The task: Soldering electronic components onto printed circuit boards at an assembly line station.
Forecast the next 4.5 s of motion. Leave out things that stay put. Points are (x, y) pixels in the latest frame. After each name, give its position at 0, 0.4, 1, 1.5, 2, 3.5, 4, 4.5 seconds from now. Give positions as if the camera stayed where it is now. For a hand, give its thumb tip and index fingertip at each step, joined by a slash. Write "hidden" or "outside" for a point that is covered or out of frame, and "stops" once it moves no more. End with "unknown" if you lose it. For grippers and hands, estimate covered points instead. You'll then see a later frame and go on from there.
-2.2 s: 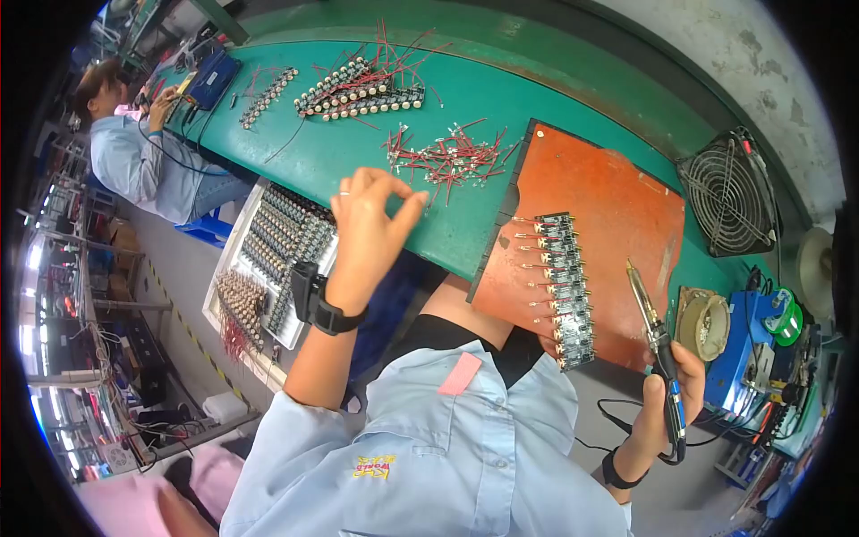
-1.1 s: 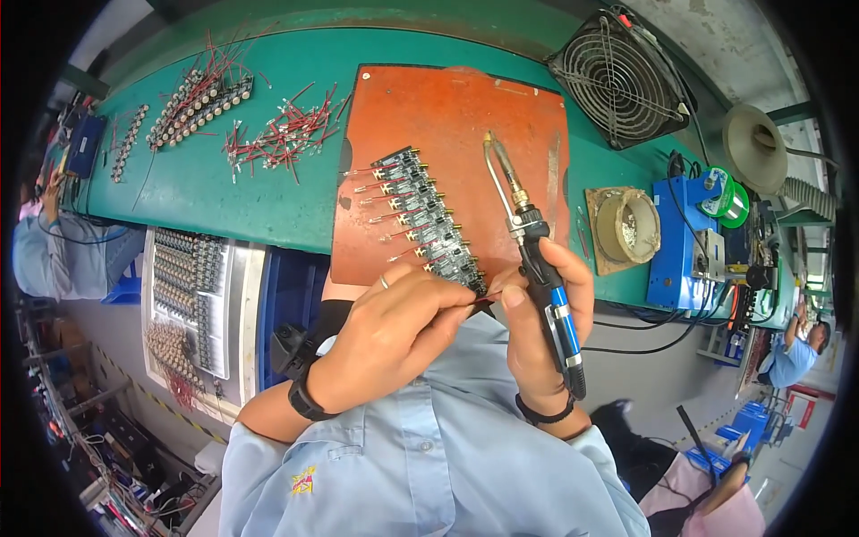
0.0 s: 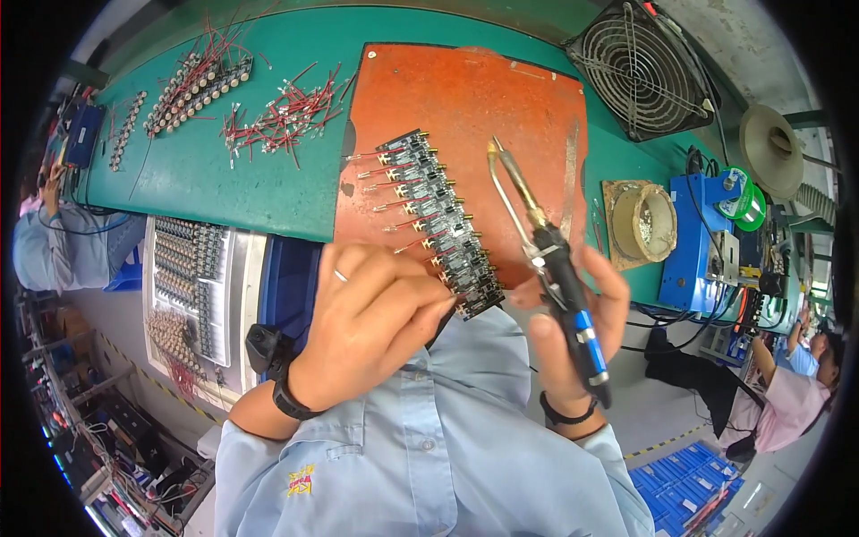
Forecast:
black and blue soldering iron: (556, 266) (601, 335) (558, 346) (555, 345) (599, 336) (564, 337) (668, 282) (639, 263)
long circuit board strip: (442, 222) (442, 222) (442, 222) (442, 222) (442, 222) (442, 222) (440, 221) (430, 199)
red wire with small LED: (452, 298) (459, 267) hidden hidden hidden hidden hidden hidden
left hand: (436, 305)/(435, 294) (440, 277)/(439, 268) stops
right hand: (531, 323)/(573, 259) (582, 391)/(628, 326) (542, 381)/(576, 338) (540, 390)/(576, 338) (587, 389)/(624, 328) (555, 379)/(585, 329) (683, 326)/(678, 296) (655, 314)/(657, 263)

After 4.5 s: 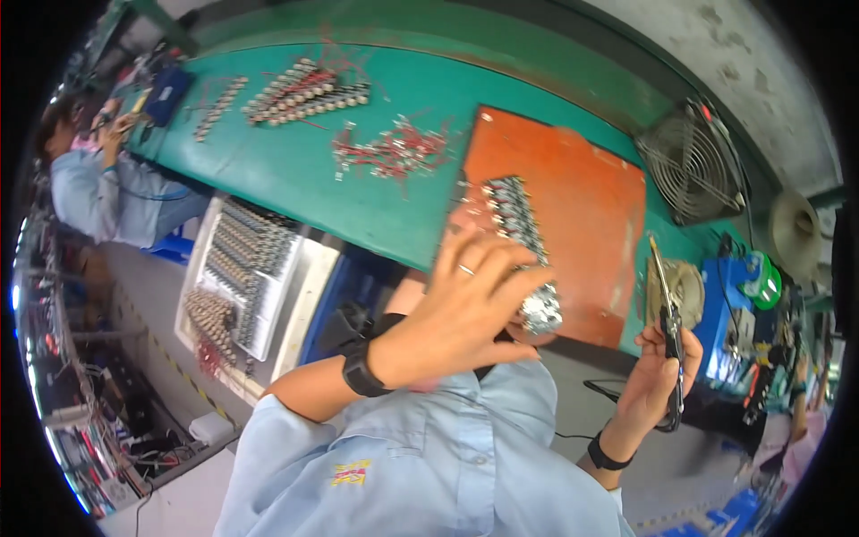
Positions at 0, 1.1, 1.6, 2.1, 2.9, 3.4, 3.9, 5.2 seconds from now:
black and blue soldering iron: (670, 326) (640, 326) (639, 324) (636, 323) (640, 324) (588, 325) (591, 318) (623, 303)
red wire with small LED: hidden hidden hidden (409, 181) (492, 277) (550, 351) (543, 353) (579, 328)
left hand: (521, 331)/(537, 270) (391, 179)/(395, 174) (402, 189)/(403, 183) (389, 179)/(394, 168) (449, 243)/(455, 229) (525, 362)/(540, 352) (524, 362)/(533, 346) (561, 328)/(574, 320)
right hand: (677, 368)/(683, 328) (640, 352)/(649, 316) (641, 351)/(651, 314) (638, 358)/(646, 313) (632, 358)/(636, 308) (552, 357)/(580, 314) (553, 352)/(583, 311) (595, 326)/(625, 286)

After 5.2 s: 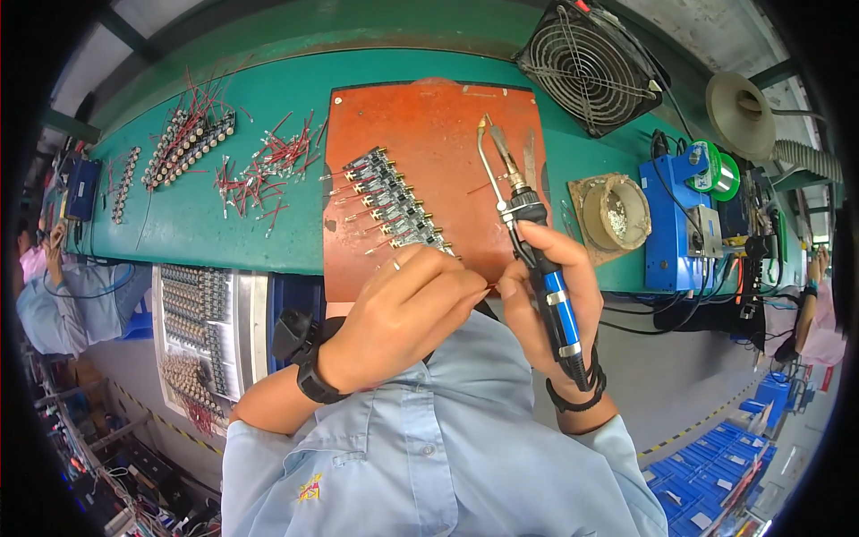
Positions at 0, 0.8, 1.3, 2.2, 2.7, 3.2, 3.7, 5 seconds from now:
black and blue soldering iron: (534, 244) (530, 264) (600, 312) (533, 338) (532, 338) (550, 337) (540, 336) (624, 280)
red wire with small LED: (490, 287) (471, 306) (424, 281) hidden hidden hidden hidden hidden
left hand: (471, 292)/(478, 281) (450, 315)/(451, 306) (414, 290)/(413, 284) (414, 289)/(412, 283) (414, 288)/(413, 282) (415, 287)/(414, 281) (414, 288)/(413, 282) (421, 235)/(416, 226)
right hand: (511, 279)/(529, 225) (505, 303)/(523, 253) (600, 367)/(617, 297) (523, 384)/(553, 329) (521, 383)/(549, 328) (539, 388)/(569, 326) (528, 375)/(553, 324) (623, 313)/(637, 268)

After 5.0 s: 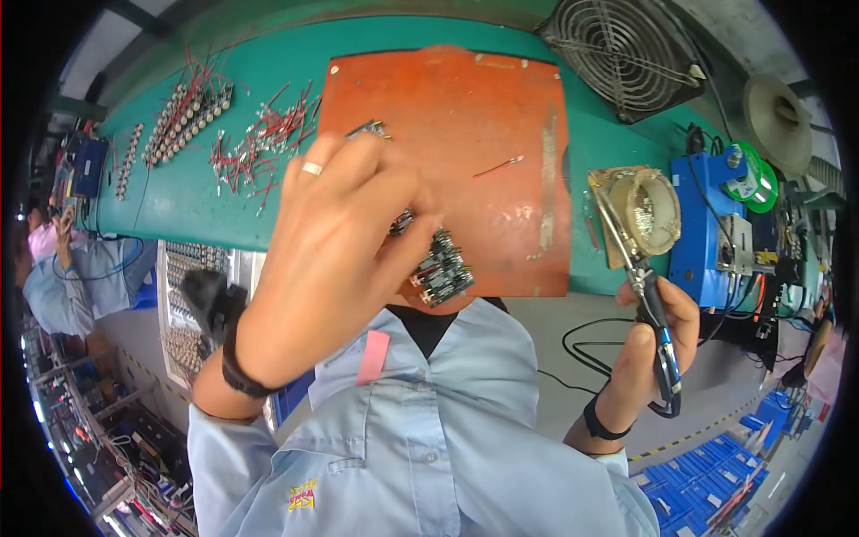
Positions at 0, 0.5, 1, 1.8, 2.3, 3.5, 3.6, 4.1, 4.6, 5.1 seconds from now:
black and blue soldering iron: (646, 293) (636, 289) (555, 281) (515, 280) (519, 287) (537, 287) (530, 287) (517, 287) (591, 348) (546, 362)
red wire with small LED: (498, 166) hidden hidden (466, 322) (468, 329) (456, 324) (458, 325) (458, 335) (442, 285) hidden
left hand: (415, 223)/(408, 213) (511, 173)/(513, 157) (424, 310)/(442, 244) (445, 347)/(456, 315) (439, 329)/(443, 326) (434, 332)/(435, 326) (435, 331)/(436, 325) (432, 342)/(434, 335) (423, 296)/(421, 287) (422, 297)/(421, 287)
right hand: (640, 332)/(662, 279) (625, 320)/(648, 273) (526, 339)/(549, 268) (485, 337)/(508, 260) (490, 348)/(520, 272) (501, 335)/(532, 276) (499, 339)/(527, 279) (489, 341)/(518, 275) (569, 407)/(622, 336) (529, 408)/(565, 355)

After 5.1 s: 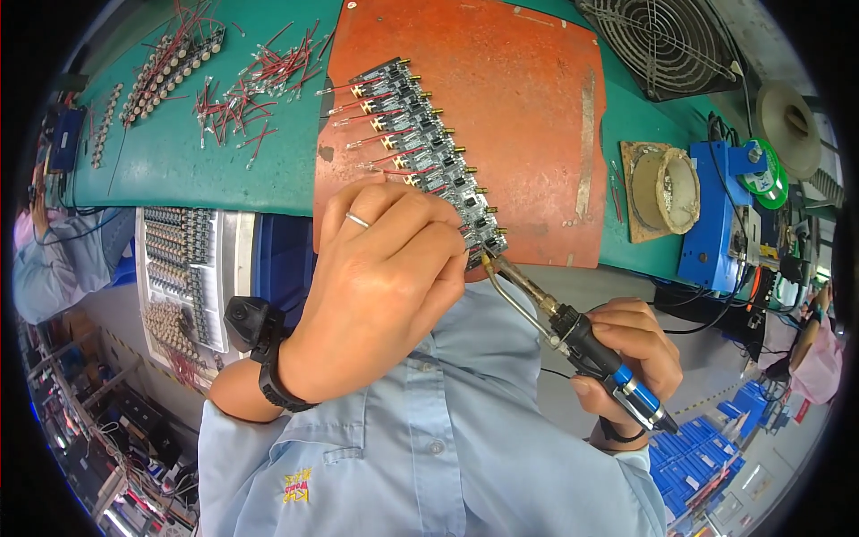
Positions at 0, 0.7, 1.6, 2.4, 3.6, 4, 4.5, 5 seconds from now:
black and blue soldering iron: (578, 338) (592, 337) (595, 338) (682, 257) (647, 245) (647, 244) (645, 238) (650, 259)
long circuit board strip: (429, 160) (429, 160) (429, 160) (429, 160) (385, 135) (392, 146) (388, 148) (393, 128)
left hand: (447, 262)/(448, 251) (446, 259)/(445, 255) (446, 261)/(448, 255) (311, 162)/(307, 149) (334, 85)/(317, 55) (309, 74)/(317, 49) (292, 71)/(311, 64) (212, 139)/(229, 86)
right hand: (561, 387)/(598, 331) (570, 390)/(603, 325) (577, 384)/(610, 324) (695, 307)/(693, 254) (650, 257)/(647, 219) (649, 255)/(646, 217) (649, 256)/(646, 218) (654, 284)/(653, 241)

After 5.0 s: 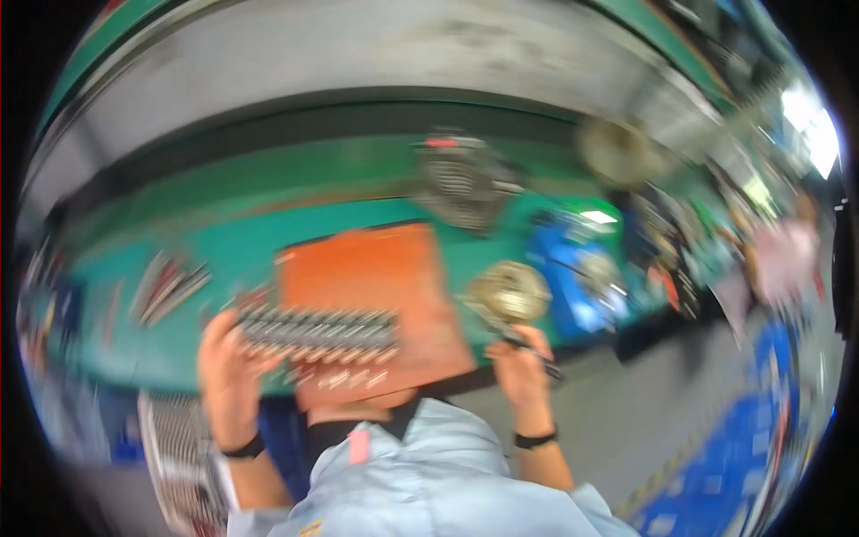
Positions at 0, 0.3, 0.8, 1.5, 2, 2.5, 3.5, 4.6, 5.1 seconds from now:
black and blue soldering iron: (517, 341) (514, 327) (513, 325) (514, 327) (515, 326) (511, 332) (504, 344) (538, 347) (508, 325)
long circuit board strip: (318, 330) (290, 308) (303, 310) (306, 315) (308, 318) (308, 317) (279, 179) (347, 142) (347, 142)
left hand: (225, 343)/(225, 312) (228, 358)/(218, 317) (238, 365)/(227, 324) unknown

